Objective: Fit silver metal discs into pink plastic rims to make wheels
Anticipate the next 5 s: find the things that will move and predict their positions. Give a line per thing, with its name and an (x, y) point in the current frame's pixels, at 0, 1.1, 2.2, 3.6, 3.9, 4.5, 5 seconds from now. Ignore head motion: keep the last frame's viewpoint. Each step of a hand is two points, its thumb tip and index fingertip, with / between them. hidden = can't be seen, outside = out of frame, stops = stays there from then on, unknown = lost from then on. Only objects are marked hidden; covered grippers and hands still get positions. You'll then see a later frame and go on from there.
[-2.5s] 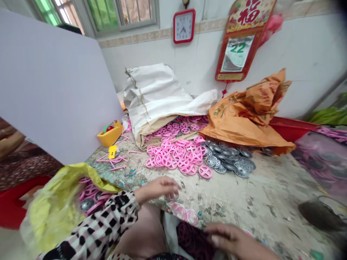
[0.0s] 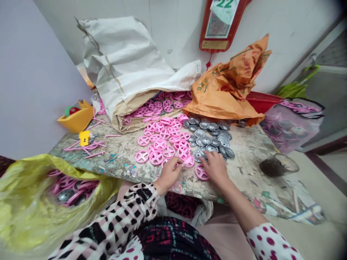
pink plastic rim: (179, 163) (185, 179) (180, 208) hidden hidden hidden hidden
silver metal disc: (200, 156) (185, 181) (180, 208) hidden hidden hidden hidden
pink plastic rim: hidden (167, 166) (167, 165) (182, 172) (182, 186) hidden hidden
silver metal disc: hidden (201, 156) (201, 156) (182, 174) (182, 188) hidden hidden
left hand: (183, 165)/(183, 166) (188, 176)/(184, 175) (168, 174)/(168, 170) (184, 171)/(181, 168) (183, 180)/(180, 177) (174, 167)/(175, 160) (174, 168)/(175, 159)
right hand: (201, 157)/(204, 153) (188, 176)/(188, 171) unknown

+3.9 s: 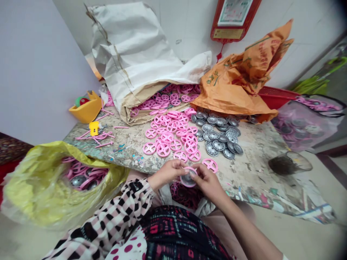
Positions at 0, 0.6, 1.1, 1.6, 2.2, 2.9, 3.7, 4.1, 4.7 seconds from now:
pink plastic rim: (181, 157) (181, 156) (181, 157) (185, 159) (191, 159) (188, 193) hidden hidden hidden
silver metal disc: (212, 149) (212, 149) (215, 147) (216, 148) (191, 160) (188, 195) hidden hidden hidden
pink plastic rim: hidden hidden hidden hidden (191, 146) (191, 146) (191, 151) (195, 154) (194, 161)
silver metal disc: hidden hidden hidden hidden (209, 147) (209, 147) (206, 147) (196, 153) (194, 164)
left hand: (190, 171)/(187, 168) (180, 159)/(181, 153) (180, 160)/(182, 151) (185, 157)/(185, 154) (193, 156)/(190, 154) (184, 152)/(183, 149) (190, 152)/(188, 146) (195, 155)/(194, 150) (198, 160)/(195, 158)
right hand: (191, 175)/(189, 172) (212, 150)/(213, 147) (216, 148)/(219, 144) (219, 149)/(225, 146) (196, 160)/(196, 152) (196, 179)/(193, 173) (209, 146)/(209, 142) (201, 151)/(200, 147) (197, 159)/(196, 155)

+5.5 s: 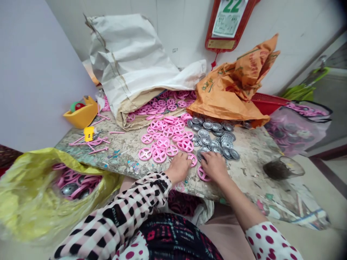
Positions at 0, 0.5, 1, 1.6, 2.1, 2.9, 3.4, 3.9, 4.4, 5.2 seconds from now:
pink plastic rim: (190, 160) (189, 161) (190, 166) (186, 212) hidden hidden hidden hidden hidden hidden
silver metal disc: (203, 155) (191, 159) (189, 168) hidden hidden hidden hidden hidden hidden hidden
pink plastic rim: (204, 173) hidden hidden (204, 174) (198, 178) (197, 183) (197, 187) (199, 186) (192, 194) hidden
silver metal disc: hidden hidden hidden hidden hidden (199, 177) (197, 187) (199, 189) (192, 196) hidden
left hand: (189, 165)/(189, 167) (187, 158)/(185, 158) (191, 163)/(187, 162) (188, 171)/(188, 170) (192, 178)/(192, 175) (191, 177)/(191, 175) (192, 189)/(193, 183) (195, 192)/(194, 185) (190, 196)/(190, 187) (159, 160)/(161, 152)
right hand: (203, 158)/(202, 153) (196, 157)/(194, 154) (190, 165)/(191, 160) (199, 180)/(200, 172) (198, 172)/(198, 165) (203, 172)/(203, 169) (200, 184)/(198, 177) (200, 189)/(199, 184) (193, 191)/(193, 191) (199, 161)/(197, 155)

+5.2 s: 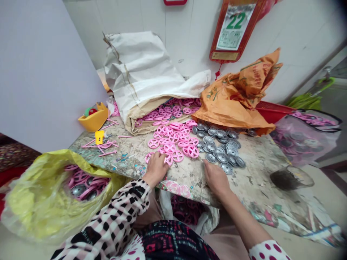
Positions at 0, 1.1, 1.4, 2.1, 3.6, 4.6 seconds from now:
pink plastic rim: (163, 157) (193, 180) (188, 195) hidden hidden hidden
silver metal disc: (206, 163) (192, 182) (188, 196) hidden hidden hidden
pink plastic rim: (150, 157) (150, 157) (150, 157) (164, 168) (193, 177) hidden
silver metal disc: (226, 168) (226, 168) (226, 168) (223, 169) (193, 179) hidden
left hand: (166, 164)/(167, 157) (195, 176)/(190, 174) (185, 180)/(184, 176) (165, 173)/(164, 175) (197, 174)/(192, 173) (178, 163)/(180, 162)
right hand: (205, 167)/(203, 161) (194, 178)/(193, 174) (191, 193)/(187, 187) (223, 172)/(224, 169) (196, 176)/(196, 173) (215, 160)/(220, 155)

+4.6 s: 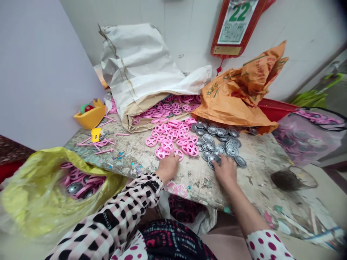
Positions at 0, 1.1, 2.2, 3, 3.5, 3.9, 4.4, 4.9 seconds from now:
pink plastic rim: (178, 155) (188, 181) (183, 200) hidden hidden hidden hidden hidden
silver metal disc: (214, 162) (188, 182) hidden hidden hidden hidden hidden hidden
pink plastic rim: (164, 155) (164, 155) (164, 155) (168, 158) (186, 173) (190, 176) (188, 181) (181, 214)
silver metal disc: hidden (214, 165) (214, 165) (213, 164) (186, 176) (191, 177) (187, 183) (180, 217)
left hand: (176, 162)/(178, 161) (192, 179)/(186, 176) (164, 164)/(165, 162) (167, 159)/(166, 156) (187, 173)/(185, 171) (189, 175)/(188, 174) (189, 177)/(186, 177) (161, 161)/(163, 158)
right hand: (214, 160)/(219, 154) (191, 179)/(190, 177) (187, 204)/(181, 194) (213, 168)/(216, 163) (191, 177)/(188, 169) (197, 174)/(195, 170) (190, 177)/(189, 176) (186, 211)/(181, 204)

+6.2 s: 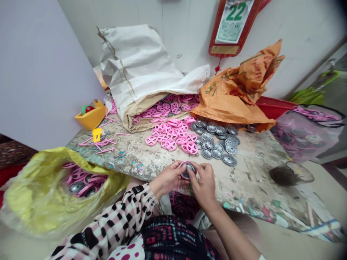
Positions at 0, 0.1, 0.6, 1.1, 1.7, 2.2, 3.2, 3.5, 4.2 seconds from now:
silver metal disc: (188, 171) (186, 173) (187, 179) hidden hidden hidden hidden hidden hidden
pink plastic rim: (192, 149) (192, 149) (192, 149) (191, 148) (180, 172) (179, 173) (180, 172) (181, 181) hidden
silver metal disc: (207, 154) (207, 154) (207, 154) (207, 154) (207, 154) (203, 164) (180, 174) (181, 182) hidden
left hand: (188, 167)/(186, 166) (188, 167)/(186, 167) (188, 170)/(186, 170) (172, 164)/(173, 162) (178, 167)/(176, 162) (180, 174)/(177, 168) (184, 171)/(180, 168) (183, 174)/(180, 172) (170, 166)/(173, 161)
right hand: (190, 170)/(190, 162) (189, 172)/(191, 161) (188, 177)/(188, 175) (193, 159)/(192, 155) (191, 166)/(189, 164) (201, 166)/(202, 161) (185, 171)/(184, 166) (184, 180)/(183, 176) (188, 154)/(188, 153)

